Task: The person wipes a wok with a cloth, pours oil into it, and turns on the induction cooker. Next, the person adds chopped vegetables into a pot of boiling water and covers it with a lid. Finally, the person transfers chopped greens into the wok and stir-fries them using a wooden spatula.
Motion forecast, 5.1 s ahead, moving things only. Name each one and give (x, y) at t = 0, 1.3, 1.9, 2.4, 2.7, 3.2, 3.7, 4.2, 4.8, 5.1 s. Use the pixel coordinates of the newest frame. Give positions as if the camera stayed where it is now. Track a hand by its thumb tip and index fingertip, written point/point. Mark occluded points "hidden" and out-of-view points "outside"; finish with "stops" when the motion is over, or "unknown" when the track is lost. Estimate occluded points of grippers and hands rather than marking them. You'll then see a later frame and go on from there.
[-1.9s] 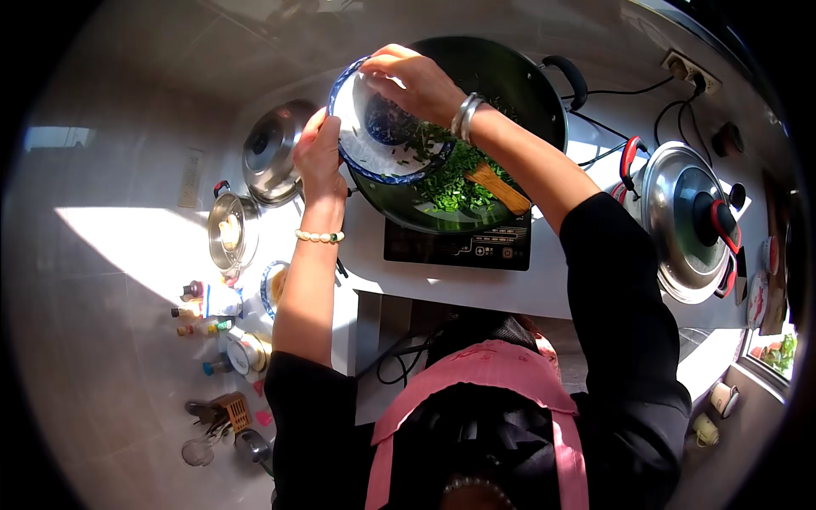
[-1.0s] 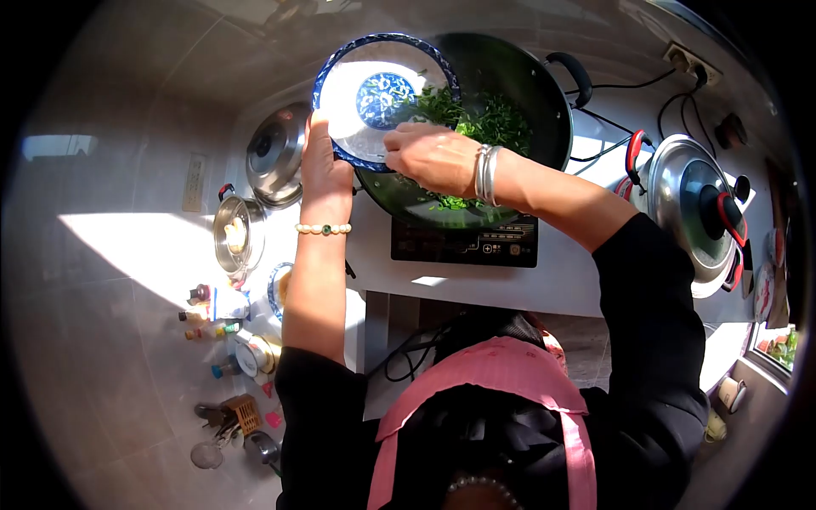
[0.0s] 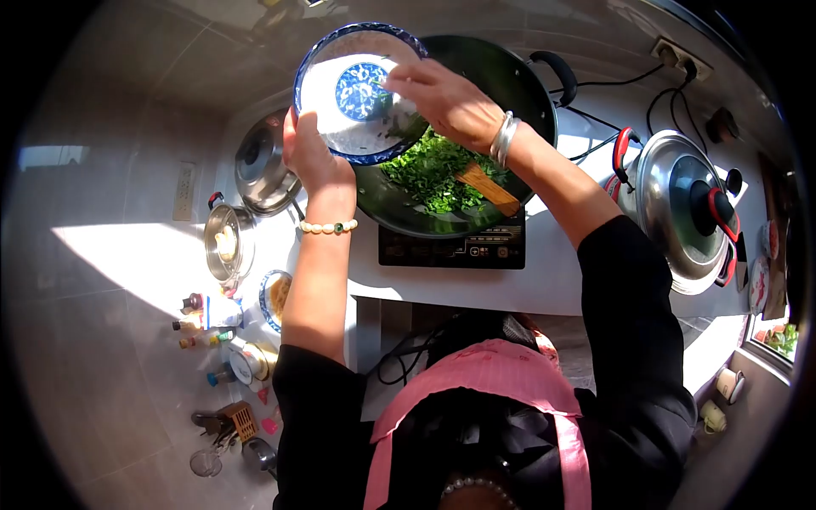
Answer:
blue-and-white porcelain bowl: (363, 93) (361, 88) (349, 91) (343, 95) (344, 92) (312, 105) (561, 304) (563, 286) (563, 276) (561, 275)
left hand: (310, 110)/(311, 92) (306, 111)/(298, 101) (294, 120)/(285, 111) (286, 129)/(279, 116) (290, 130)/(283, 115) (266, 154)/(258, 143) (498, 288)/(505, 270) (379, 282)/(388, 279) (345, 271)/(352, 267) (310, 243)/(315, 231)
right hand: (420, 102)/(392, 87) (427, 146)/(403, 140) (437, 153)/(405, 137) (429, 132)/(402, 114) (414, 164)/(382, 149) (468, 156)/(461, 144) (589, 348)/(585, 340) (578, 320)/(575, 322) (595, 300)/(594, 305) (570, 258)/(564, 257)

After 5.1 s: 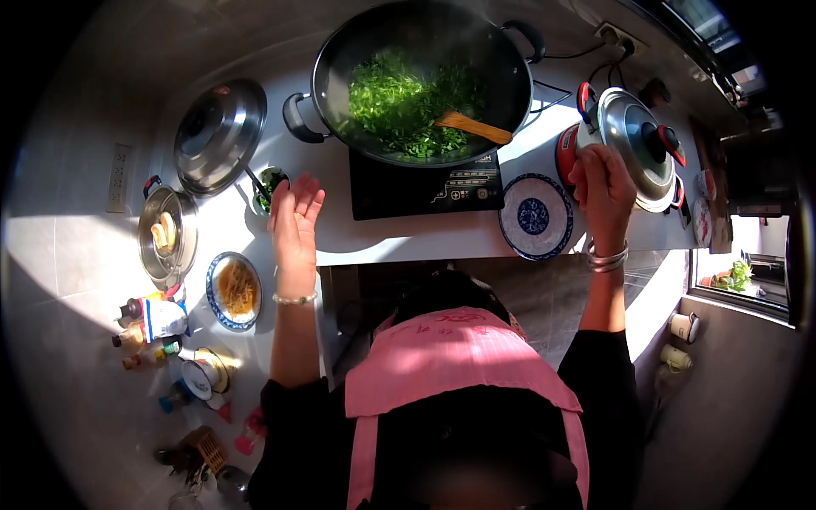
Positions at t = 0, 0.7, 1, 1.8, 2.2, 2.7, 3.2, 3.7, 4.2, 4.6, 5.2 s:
wooden spatula: (476, 127) (432, 134) (384, 54) (429, 85) (444, 95) (471, 85) (434, 92) (345, 104) (424, 103) (444, 86) (387, 91)
chopped greens: (408, 105) (399, 99) (397, 104) (397, 98) (396, 96) (402, 99) (390, 94) (388, 82) (403, 101) stops
left hand: (287, 188)/(290, 177) (300, 105)/(297, 99) (302, 104)/(297, 97) (305, 112)/(303, 118) (302, 111)/(296, 124) stops
right hand: (584, 154)/(577, 156) (453, 132)/(444, 132) (395, 67)/(396, 65) (441, 89)/(443, 87) (467, 94)/(471, 100) (491, 80)/(484, 78) (445, 94)/(447, 99) (360, 99)/(365, 104) (436, 107)/(441, 106) (461, 89)/(465, 94) (405, 95)/(412, 97)

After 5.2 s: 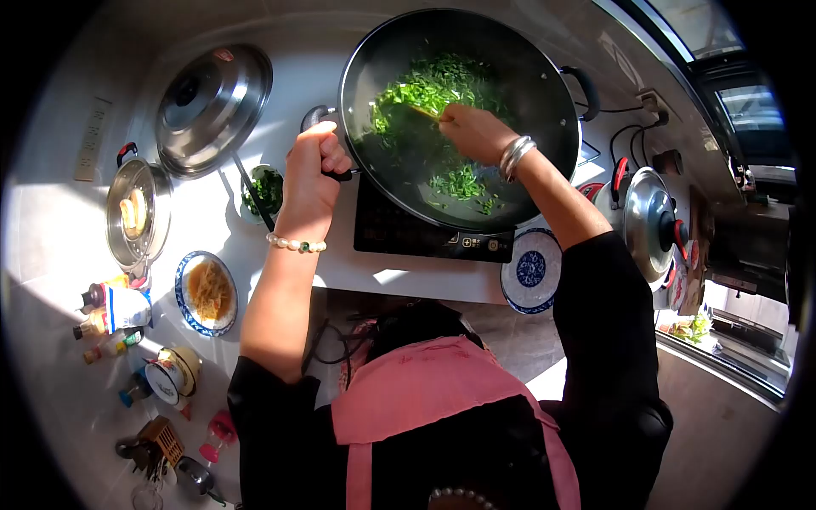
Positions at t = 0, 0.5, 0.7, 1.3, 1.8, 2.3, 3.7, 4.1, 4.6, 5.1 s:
wooden spatula: (428, 115) (489, 173) (457, 131) (489, 162) (494, 92) (526, 134) (453, 105) (465, 158) (385, 144) (446, 176)
right hand: (450, 129)/(454, 130) (510, 176)/(508, 178) (474, 150)/(476, 154) (518, 163)/(511, 169) (511, 106)/(511, 104) (552, 140)/(543, 131) (480, 111)/(474, 104) (496, 173)/(491, 171) (403, 149)/(409, 155) (462, 179)/(466, 173)

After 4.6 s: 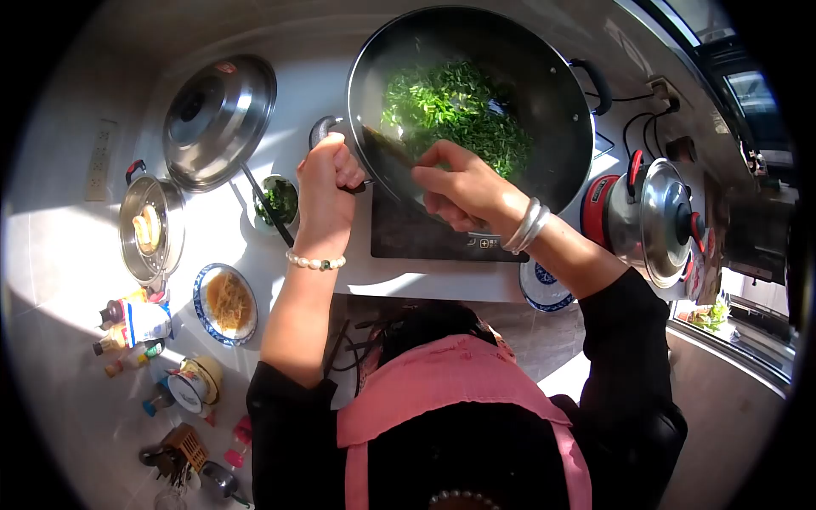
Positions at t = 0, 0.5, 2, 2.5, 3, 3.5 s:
wooden spatula: (395, 152) (460, 179) (502, 146) (388, 89) (472, 182) (491, 142)
chopped greens: (455, 117) (457, 124) (449, 139) (471, 124) (451, 132) (449, 143)
right hand: (414, 156)/(421, 161) (476, 182)/(480, 175) (518, 153)/(518, 156) (397, 84)/(403, 91) (491, 184)/(497, 183) (520, 152)/(522, 152)

